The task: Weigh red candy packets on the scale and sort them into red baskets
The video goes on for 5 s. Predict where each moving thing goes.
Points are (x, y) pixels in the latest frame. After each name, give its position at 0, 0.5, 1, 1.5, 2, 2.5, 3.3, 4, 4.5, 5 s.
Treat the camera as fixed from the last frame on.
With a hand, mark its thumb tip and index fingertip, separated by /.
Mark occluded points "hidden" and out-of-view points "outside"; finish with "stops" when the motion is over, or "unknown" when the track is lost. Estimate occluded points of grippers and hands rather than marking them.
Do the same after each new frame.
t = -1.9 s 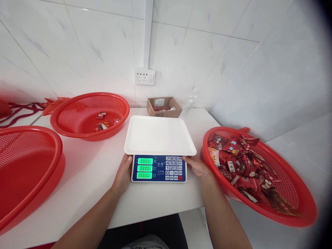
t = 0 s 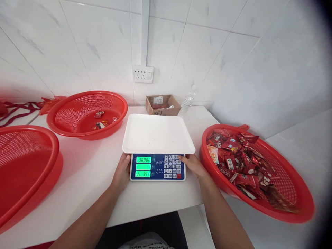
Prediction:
left hand: (130, 155)/(134, 147) (130, 155)/(134, 147) (130, 155)/(134, 147) (129, 155)/(134, 147) (129, 155)/(134, 147) (129, 155)/(134, 147) (129, 155)/(133, 148) (130, 153)/(134, 147) (123, 154)/(121, 148) (127, 166)/(125, 155)
right hand: (177, 157)/(176, 145) (177, 156)/(175, 146) (177, 156)/(175, 148) (177, 156)/(175, 150) (177, 156)/(175, 148) (177, 156)/(175, 148) (179, 157)/(179, 148) (236, 180)/(233, 161) (241, 183)/(230, 169) (231, 149)/(229, 140)

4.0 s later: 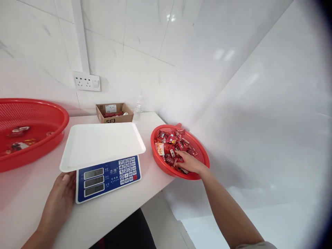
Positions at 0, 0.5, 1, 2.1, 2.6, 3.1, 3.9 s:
empty red plastic basket: hidden hidden hidden hidden outside (4, 156) (4, 156)
small red candy packet: hidden hidden (168, 142) (112, 137) stops
left hand: (70, 171)/(78, 164) (60, 176)/(57, 170) (65, 187)/(62, 176) unknown
right hand: (174, 164)/(172, 151) (178, 166)/(172, 158) (165, 142)/(164, 136) unknown

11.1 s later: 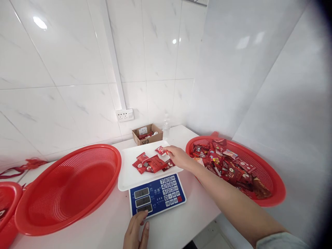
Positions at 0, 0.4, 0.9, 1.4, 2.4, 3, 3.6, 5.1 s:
small red candy packet: (143, 158) (143, 158) (143, 158) (143, 158) (143, 158) (146, 156) (149, 155) hidden
large bright red candy packet: (157, 163) (157, 163) (157, 163) (157, 163) (160, 162) (159, 168) (163, 169) (160, 172)
right hand: (168, 152)/(161, 150) (173, 154)/(164, 149) (170, 153)/(160, 149) (190, 159)/(183, 153) (168, 158)/(165, 157) (173, 151)/(168, 146) (176, 150)/(171, 146) (170, 158)/(165, 156)

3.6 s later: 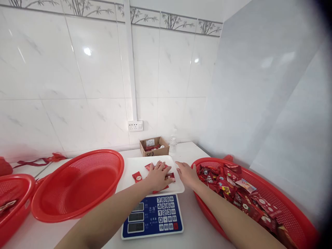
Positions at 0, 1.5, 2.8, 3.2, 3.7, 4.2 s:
small red candy packet: (149, 167) hidden hidden (142, 166) hidden hidden
red candy packet with round logo: (137, 177) hidden (135, 181) (136, 173) stops
large bright red candy packet: (162, 185) (158, 188) (157, 171) (158, 169) (160, 172) (161, 171)
red and white candy packet: hidden (163, 171) (155, 178) (158, 177) (156, 181) (157, 184)
left hand: (175, 180)/(171, 168) (166, 179)/(162, 165) (158, 186)/(158, 164) (165, 173)/(158, 163) (163, 179)/(161, 166) (164, 177)/(162, 167)
right hand: (179, 168)/(175, 162) (171, 174)/(166, 172) (174, 168)/(171, 163) stops

